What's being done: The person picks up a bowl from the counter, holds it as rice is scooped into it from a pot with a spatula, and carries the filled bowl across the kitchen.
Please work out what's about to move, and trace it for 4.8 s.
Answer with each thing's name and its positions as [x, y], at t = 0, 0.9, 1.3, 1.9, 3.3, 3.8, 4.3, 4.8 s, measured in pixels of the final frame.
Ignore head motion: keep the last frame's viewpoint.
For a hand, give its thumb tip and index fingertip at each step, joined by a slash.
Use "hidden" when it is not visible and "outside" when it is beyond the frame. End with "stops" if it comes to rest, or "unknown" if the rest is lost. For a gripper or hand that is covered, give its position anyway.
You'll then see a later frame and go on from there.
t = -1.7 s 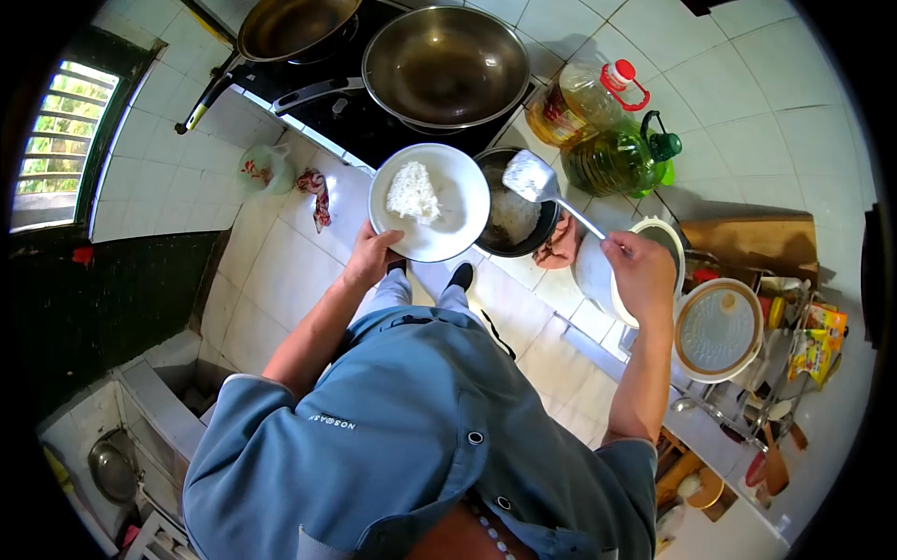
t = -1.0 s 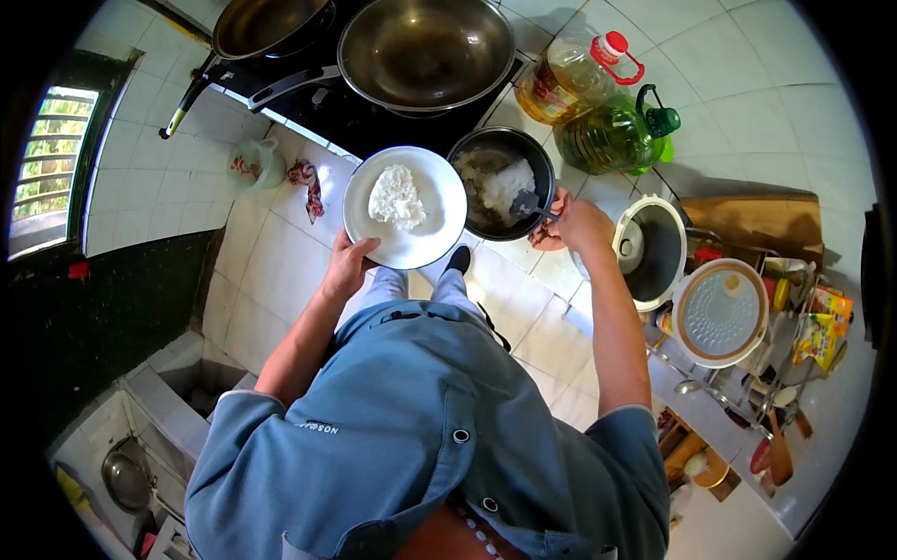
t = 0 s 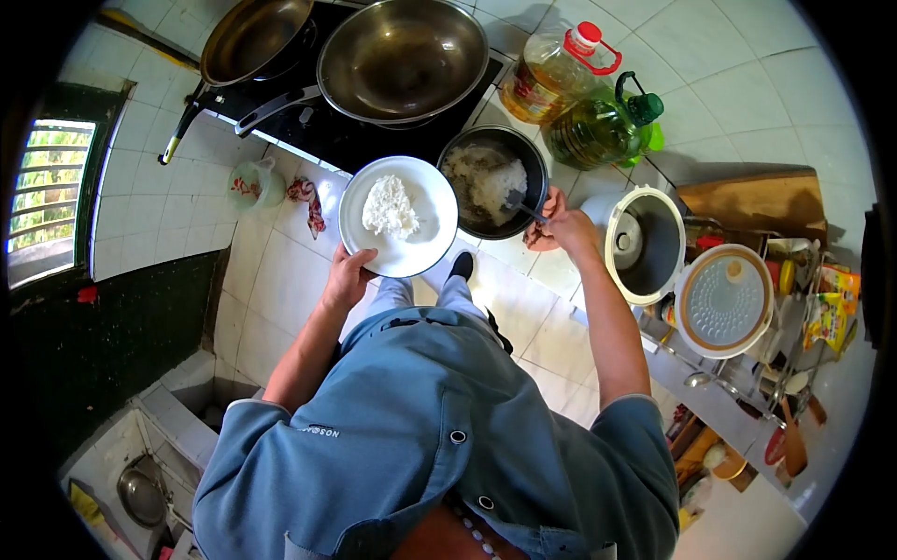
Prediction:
white bowl with blue rim: [398, 217] [399, 220] [395, 220] [399, 218] [402, 206] [417, 208] [410, 202] [415, 196]
metal spatula: [523, 207] [514, 205] [508, 193] [499, 190] [515, 193] [484, 214] [461, 210] [479, 181]
left hand: [373, 249]/[370, 224] [374, 253]/[370, 227] [369, 252]/[367, 227] [374, 249]/[373, 225] [376, 238]/[373, 216] [391, 237]/[388, 212] [386, 236]/[382, 211] [392, 232]/[388, 206]
right hand: [549, 223]/[560, 203] [539, 220]/[544, 226] [532, 205]/[536, 211] [517, 208]/[520, 217] [537, 223]/[535, 224] [531, 239]/[533, 237] [508, 214]/[519, 226] [567, 207]/[575, 211]

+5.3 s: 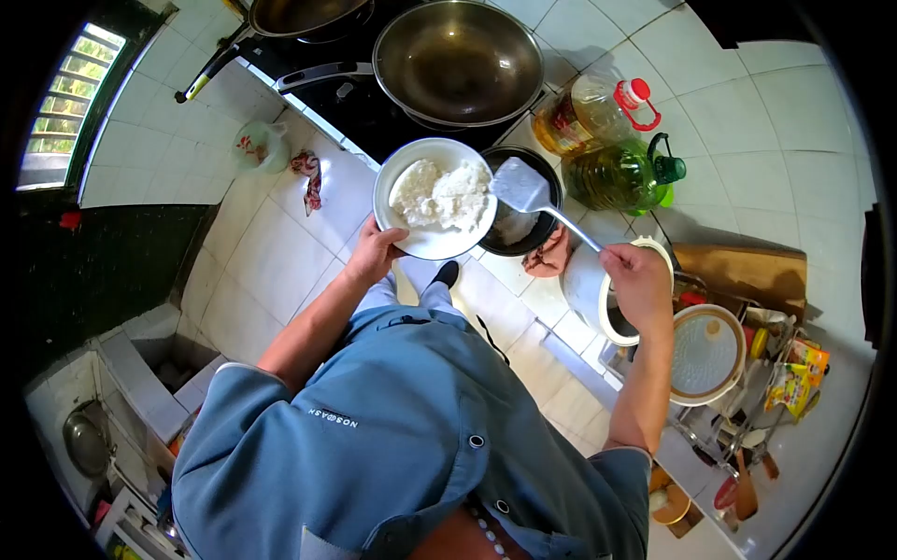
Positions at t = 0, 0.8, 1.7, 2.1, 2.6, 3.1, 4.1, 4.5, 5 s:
white bowl with blue rim: [435, 199] [425, 214] [425, 208] [421, 206] [420, 204] [415, 207] [413, 207] [414, 209] [410, 214]
metal spatula: [540, 202] [521, 182] [551, 204] [541, 219] [540, 214] [523, 229] [506, 225] [495, 220] [514, 214]
left hand: [405, 230]/[403, 205] [394, 243]/[391, 216] [395, 236]/[394, 212] [392, 236]/[389, 212] [391, 233]/[390, 208] [386, 234]/[386, 213] [386, 237]/[386, 214] [386, 239]/[385, 215] [380, 244]/[380, 220]
right hand: [607, 250]/[604, 254] [558, 212]/[558, 212] [576, 211]/[579, 212] [573, 232]/[575, 233] [572, 233]/[573, 231] [540, 246]/[541, 249] [524, 240]/[522, 246] [507, 234]/[507, 243] [529, 236]/[529, 241]

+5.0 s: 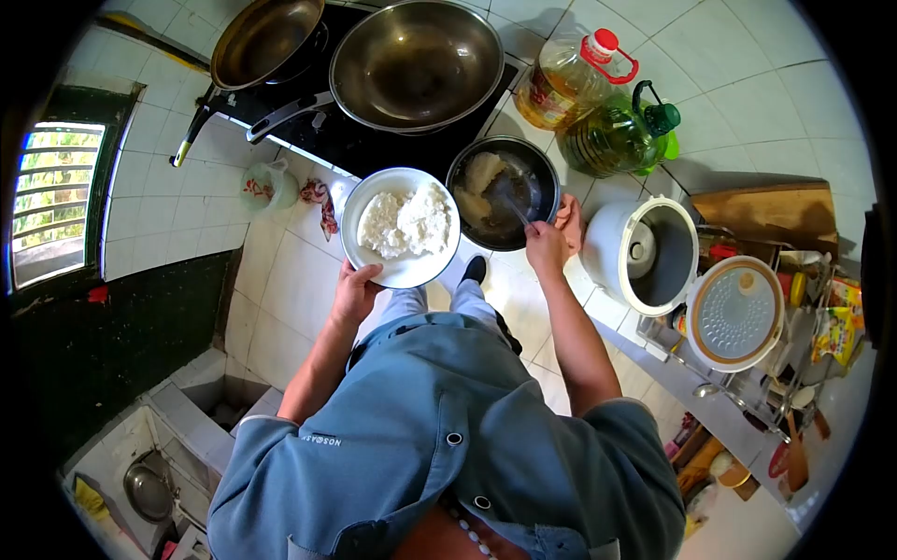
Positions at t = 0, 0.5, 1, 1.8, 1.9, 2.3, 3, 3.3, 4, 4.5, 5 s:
white bowl with blue rim: [401, 228] [408, 221] [424, 207] [444, 207] [438, 210] [409, 224] [405, 227] [410, 219] [453, 213] stops
metal spatula: [510, 203] [505, 206] [541, 205] [498, 208] [515, 198] [535, 226] [496, 212] [519, 213] [487, 207] [487, 239] [497, 228]
left hand: [377, 264]/[373, 240] [385, 255]/[382, 232] [399, 239]/[395, 215] [419, 242]/[414, 212] [414, 245]/[408, 216] [385, 264]/[380, 237] [380, 268]/[374, 240] [385, 259]/[381, 232] [425, 247]/[421, 217] stops
right hand: [530, 222]/[532, 227] [526, 224]/[527, 225] [578, 250]/[573, 247] [575, 241]/[574, 232] [585, 242]/[585, 233] [574, 241]/[575, 243] [521, 225]/[523, 224] [548, 236]/[541, 240] [546, 247]/[540, 237] [549, 284]/[545, 281] [560, 277]/[562, 269]

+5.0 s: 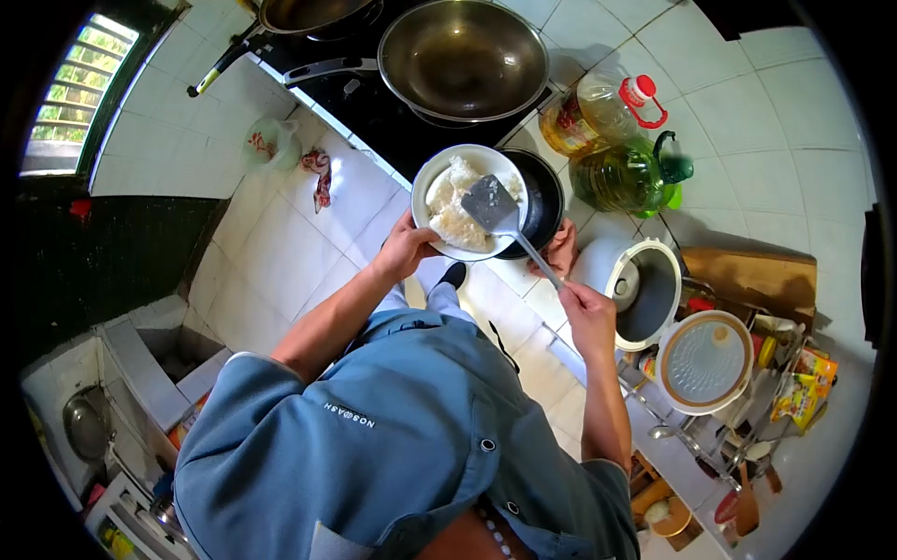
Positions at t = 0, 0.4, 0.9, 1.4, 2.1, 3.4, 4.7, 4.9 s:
white bowl with blue rim: [469, 202] [482, 199] [481, 199] [468, 216] [438, 219] [393, 220] stops
metal spatula: [510, 228] [492, 244] [504, 235] [496, 224] [557, 227] [532, 213] [532, 213] [543, 215]
left hand: [437, 230]/[437, 200] [444, 230]/[447, 199] [443, 228]/[446, 197] [432, 247]/[433, 214] [402, 250]/[404, 220] [358, 258]/[357, 228] [359, 250]/[359, 219] [359, 251]/[359, 219]
right hand: [560, 287]/[562, 281] [546, 293]/[552, 284] [555, 289]/[558, 279] [537, 279]/[539, 275] [588, 284]/[588, 283] [546, 209]/[545, 211] [563, 234]/[564, 237] [580, 225]/[581, 228]

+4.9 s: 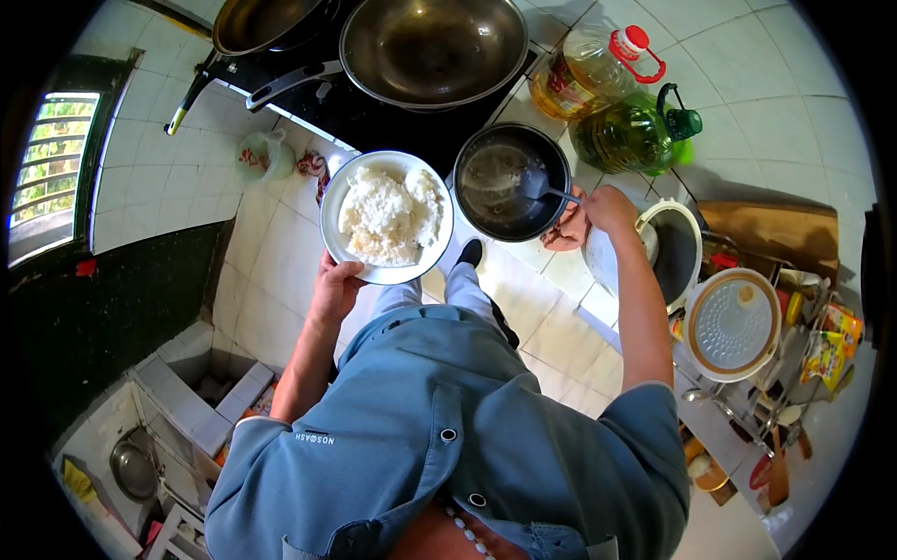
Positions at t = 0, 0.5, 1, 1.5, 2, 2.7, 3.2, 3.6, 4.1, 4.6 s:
white bowl with blue rim: [387, 217] [382, 220] [387, 219] [397, 213] [422, 206] [416, 213] [402, 224] [390, 225] stops
metal spatula: [547, 189] [529, 195] [523, 201] [522, 178] [462, 204] [475, 235] [533, 228] [528, 203] [516, 172] [506, 172]
left hand: [357, 263]/[353, 229] [355, 265]/[348, 234] [358, 263]/[352, 231] [366, 253]/[362, 224] [389, 250]/[384, 215] [386, 260]/[379, 226] [375, 269]/[368, 236] [363, 270]/[359, 239] [356, 270]/[351, 235] [358, 265]/[354, 231]
right hand: [587, 195]/[589, 197] [543, 189]/[546, 191] [536, 198]/[538, 201] [564, 223]/[558, 219] [529, 274]/[517, 252] [546, 298]/[541, 281] [546, 258]/[545, 258] [530, 226]/[528, 225] [520, 201]/[521, 195] [521, 204]/[518, 195]

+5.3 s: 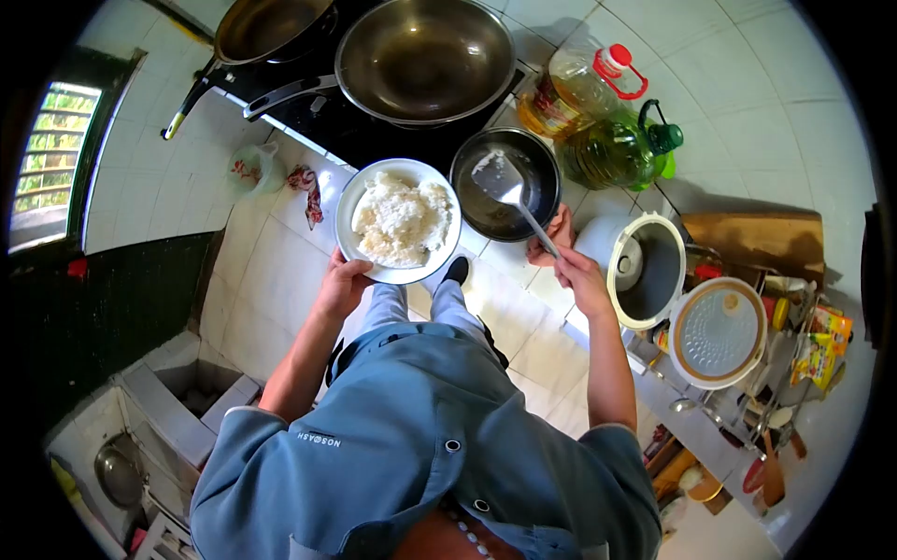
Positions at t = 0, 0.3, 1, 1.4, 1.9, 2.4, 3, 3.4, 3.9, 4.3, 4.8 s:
white bowl with blue rim: [398, 221] [412, 213] [408, 218] [399, 229] [386, 231] [377, 219] [403, 204] [388, 210] [381, 236] [377, 259] [296, 326]
metal spatula: [516, 200] [490, 213] [524, 222] [550, 189] [539, 200] [498, 197] [430, 226] [492, 234] [506, 214] [502, 206] [467, 268]
black rice cooker inner pot: [505, 185] [505, 185] [505, 185] [505, 185] [505, 185] [505, 185] [505, 185] [505, 185] [510, 192] [508, 185] [451, 260]
left hand: [366, 261]/[364, 230] [381, 254]/[378, 222] [378, 261]/[374, 228] [371, 271]/[367, 240] [357, 274]/[352, 243] [348, 262]/[346, 232] [369, 243]/[371, 210] [352, 251]/[353, 216] [354, 287]/[346, 249] [357, 316]/[342, 279] [293, 375]/[279, 342]
right hand: [559, 258]/[550, 245] [546, 280]/[542, 260] [558, 299]/[559, 280] [568, 203]/[566, 195] [571, 197]/[572, 196] [530, 226]/[527, 221] [497, 293]/[490, 276] [517, 309]/[521, 295] [514, 235]/[509, 239] [516, 215]/[517, 215] [482, 289]/[481, 289]

